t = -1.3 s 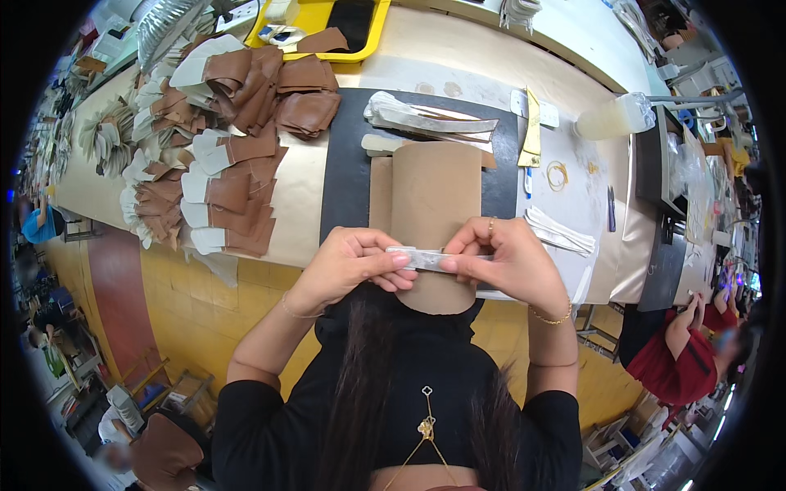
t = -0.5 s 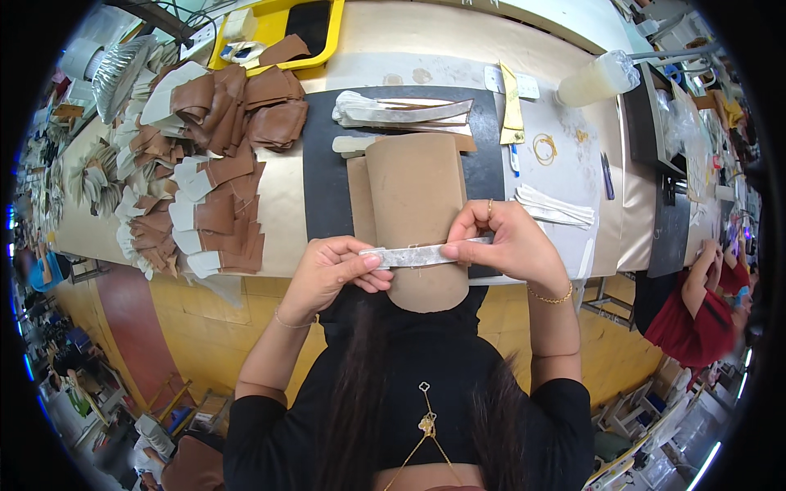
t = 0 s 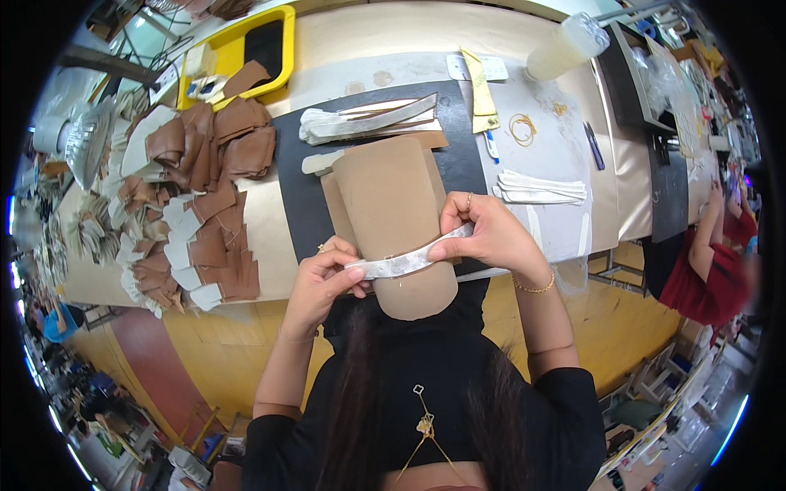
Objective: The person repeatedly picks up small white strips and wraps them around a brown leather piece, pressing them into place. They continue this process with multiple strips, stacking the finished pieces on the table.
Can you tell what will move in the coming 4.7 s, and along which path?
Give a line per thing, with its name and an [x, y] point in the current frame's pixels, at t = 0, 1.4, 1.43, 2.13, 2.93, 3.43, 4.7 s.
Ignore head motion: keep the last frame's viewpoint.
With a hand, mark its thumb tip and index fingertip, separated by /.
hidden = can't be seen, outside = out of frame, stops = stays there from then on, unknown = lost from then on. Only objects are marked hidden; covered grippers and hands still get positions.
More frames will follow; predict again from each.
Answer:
white strip on brown leather strap: [408, 261] [394, 253] [396, 246] [424, 238] [398, 248] [402, 252] [313, 157]
left hand: [361, 269]/[363, 268] [336, 274]/[344, 273] [334, 275]/[342, 273] [348, 262]/[350, 262] [348, 260]/[350, 263] [334, 257]/[337, 257] [230, 200]/[235, 191]
right hand: [430, 253]/[446, 237] [451, 332]/[444, 255] [447, 334]/[435, 260] [405, 292]/[380, 266] [411, 266]/[436, 212] [443, 299]/[459, 237] [547, 189]/[556, 193]

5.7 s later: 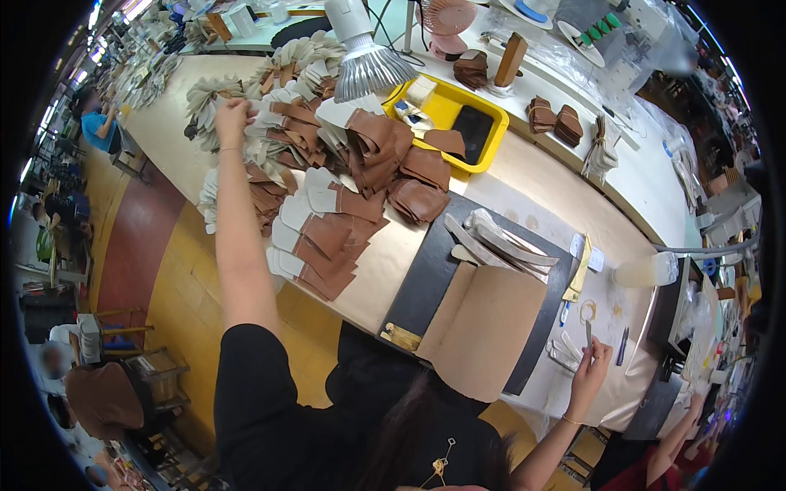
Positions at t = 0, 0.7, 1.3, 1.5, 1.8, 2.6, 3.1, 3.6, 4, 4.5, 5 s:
white strip: [588, 336] [588, 337] [511, 368] [483, 359] [480, 353] [476, 352] [483, 356] [479, 355] [478, 358] [465, 356] [456, 354]
brown leather strap with grey tip: [249, 119] [520, 395] [486, 352] [493, 351] [474, 341] [474, 342] [485, 361] [483, 361] [489, 351] [476, 351] [459, 362]
left hand: [247, 101]/[245, 100] [471, 352]/[475, 338] [461, 321]/[462, 335] [455, 310]/[460, 342] [458, 314]/[460, 347] [466, 345]/[463, 350] [456, 338]/[454, 346] [455, 336]/[451, 345] [448, 337]/[446, 342] [436, 332]/[435, 337] [431, 331]/[432, 336]
right hand: [589, 350]/[593, 337] [593, 349]/[593, 338] [527, 371]/[529, 368] [500, 363]/[503, 365] [493, 351]/[498, 360] [493, 349]/[498, 360] [498, 364]/[508, 360] [499, 359]/[510, 362] [503, 361]/[517, 368] [510, 361]/[511, 369] [500, 353]/[496, 364]

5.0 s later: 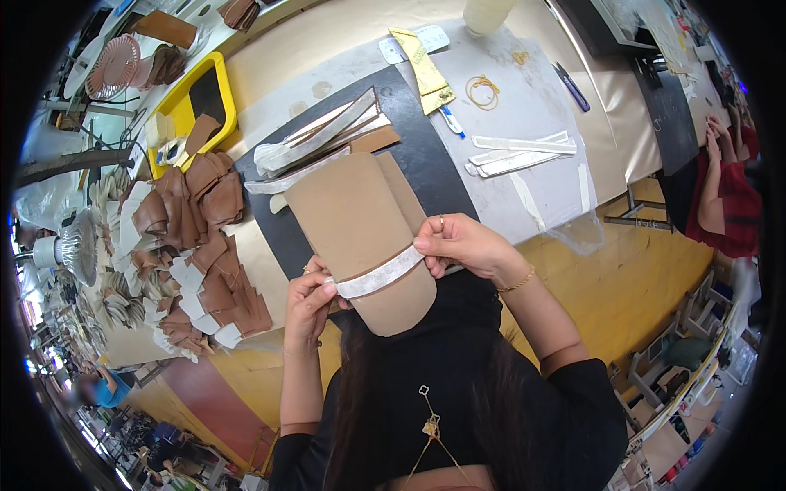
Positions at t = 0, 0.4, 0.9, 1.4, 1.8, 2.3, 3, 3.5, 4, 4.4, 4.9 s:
white strip: [379, 276] [378, 271] [380, 258] [416, 242] [385, 271] [382, 261] [304, 147] [291, 163] stops
brown leather strap with grey tip: [382, 286] [380, 281] [378, 251] [412, 236] [388, 281] [387, 270] [304, 163] hidden hidden hidden hidden
white strip: hidden hidden hidden hidden hidden hidden hidden hidden [527, 145] [549, 137] [531, 110]
brown leather strap with grey tip: hidden hidden hidden hidden hidden hidden hidden hidden hidden [127, 277] [177, 347]
left hand: [331, 286]/[340, 287] [330, 281]/[340, 283] [328, 289]/[339, 290] [336, 283]/[347, 287] [336, 284]/[347, 290] [333, 283]/[341, 286] [275, 171]/[275, 180] [171, 237]/[175, 234] [139, 254]/[138, 265] [107, 280]/[111, 277] [159, 385]/[141, 358]
right hand: [413, 239]/[425, 249] [416, 237]/[432, 234] [409, 352]/[377, 316] [384, 303]/[357, 283] [407, 266]/[415, 222] [412, 263]/[418, 221] [527, 142]/[524, 123] [524, 141]/[525, 132] [532, 140]/[536, 133] [541, 118]/[549, 119] [535, 123]/[537, 94]

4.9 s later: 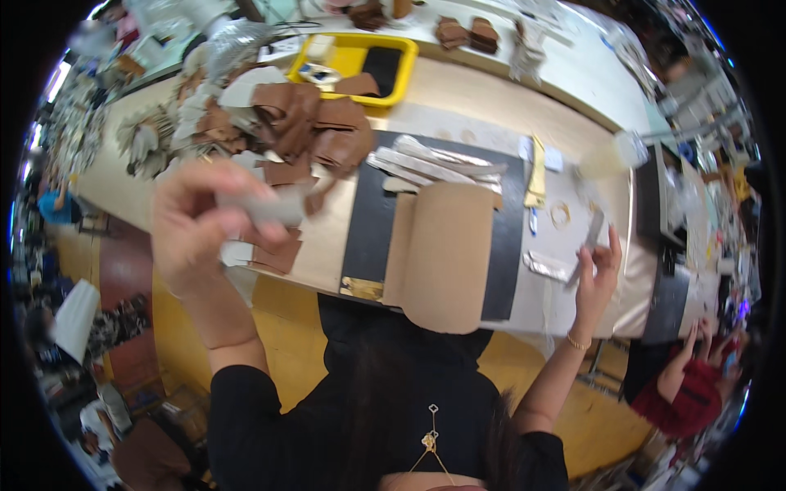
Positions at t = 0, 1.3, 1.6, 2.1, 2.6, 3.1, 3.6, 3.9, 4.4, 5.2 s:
white strip: [588, 242] [520, 265] [459, 281] [450, 278] [446, 280] [455, 281] [456, 280] [453, 282] [448, 280] [433, 281]
brown leather strap with grey tip: [301, 203] [459, 274] [456, 272] [457, 287] [453, 288] [457, 273] [458, 273] [456, 274] [449, 287] [435, 274]
left hand: [231, 216]/[237, 176] [414, 260]/[421, 263] [389, 242]/[417, 271] [398, 254]/[421, 275] [419, 287]/[425, 278] [419, 282]/[423, 282] [411, 281]/[415, 282] [412, 280]/[416, 281] [386, 272]/[387, 273] [389, 271]/[391, 271]
right hand: [587, 251]/[598, 234] [533, 265]/[529, 269] [472, 270]/[478, 283] [460, 268]/[473, 277] [457, 270]/[474, 279] [468, 279]/[482, 280] [471, 276]/[484, 277] [470, 278]/[488, 278] [492, 277]/[502, 282] [471, 271]/[472, 280]

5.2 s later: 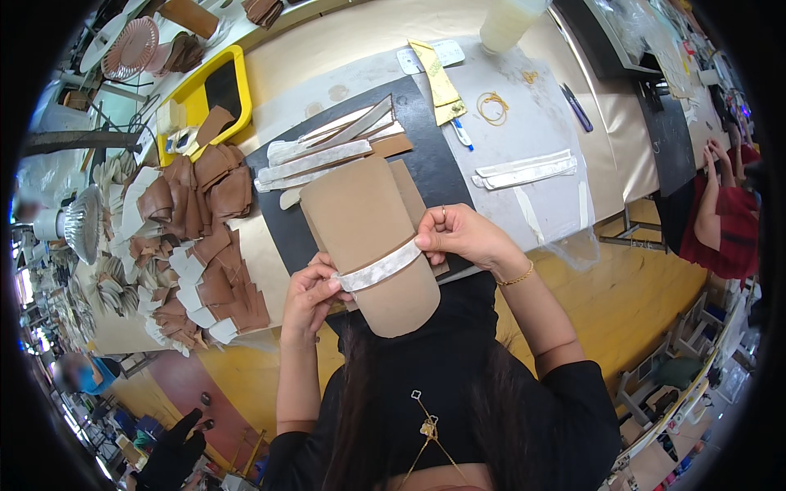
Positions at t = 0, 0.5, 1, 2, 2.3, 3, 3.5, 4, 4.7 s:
white strip: [382, 268] [394, 260] [394, 229] [387, 256] [383, 252] [372, 256] [343, 125] [333, 136] [333, 136]
brown leather strap with grey tip: [379, 259] [393, 272] [387, 253] [382, 271] [383, 264] [379, 265] [345, 136] hidden hidden
left hand: [335, 281]/[339, 279] [342, 278]/[345, 276] [345, 273]/[349, 266] [348, 279]/[347, 280] [343, 276]/[342, 276] [328, 280]/[325, 273] [277, 156]/[278, 143] [222, 221]/[226, 213] [136, 253]/[135, 263]
right hand: [412, 238]/[423, 242] [428, 235]/[426, 236] [436, 324]/[408, 246] [394, 289]/[392, 238] [389, 287]/[404, 224] [435, 303]/[444, 211] [499, 180]/[504, 169] [499, 161]/[501, 158] [522, 141]/[519, 132]

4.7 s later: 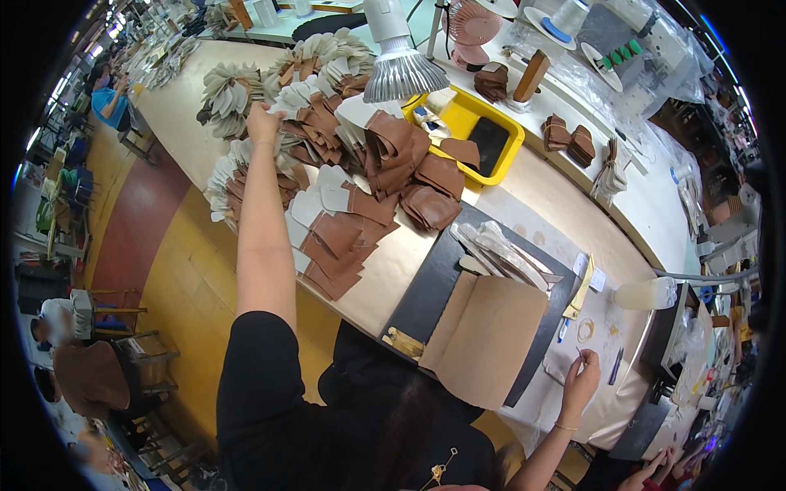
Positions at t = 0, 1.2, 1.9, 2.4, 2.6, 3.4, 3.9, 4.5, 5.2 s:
white strip: [581, 360] [597, 358] [491, 368] [482, 362] [479, 361] [489, 366] stops
brown leather strap with grey tip: [281, 115] [520, 390] [485, 357] [475, 353] [475, 352] [486, 372] [491, 359] stops
left hand: [284, 112]/[271, 114] [471, 346]/[474, 333] [457, 323]/[457, 355] [461, 332]/[457, 358] [462, 349]/[461, 360] [463, 354]/[461, 361] [456, 354]/[455, 357] [458, 353]/[456, 357] [435, 343]/[432, 346]
right hand: [580, 359]/[583, 353] [595, 368]/[603, 355] [506, 368]/[510, 371] [497, 360]/[502, 368] [497, 361]/[503, 368] [500, 370]/[503, 368] [504, 369]/[508, 369] [502, 368]/[517, 364] [521, 373]/[522, 376]

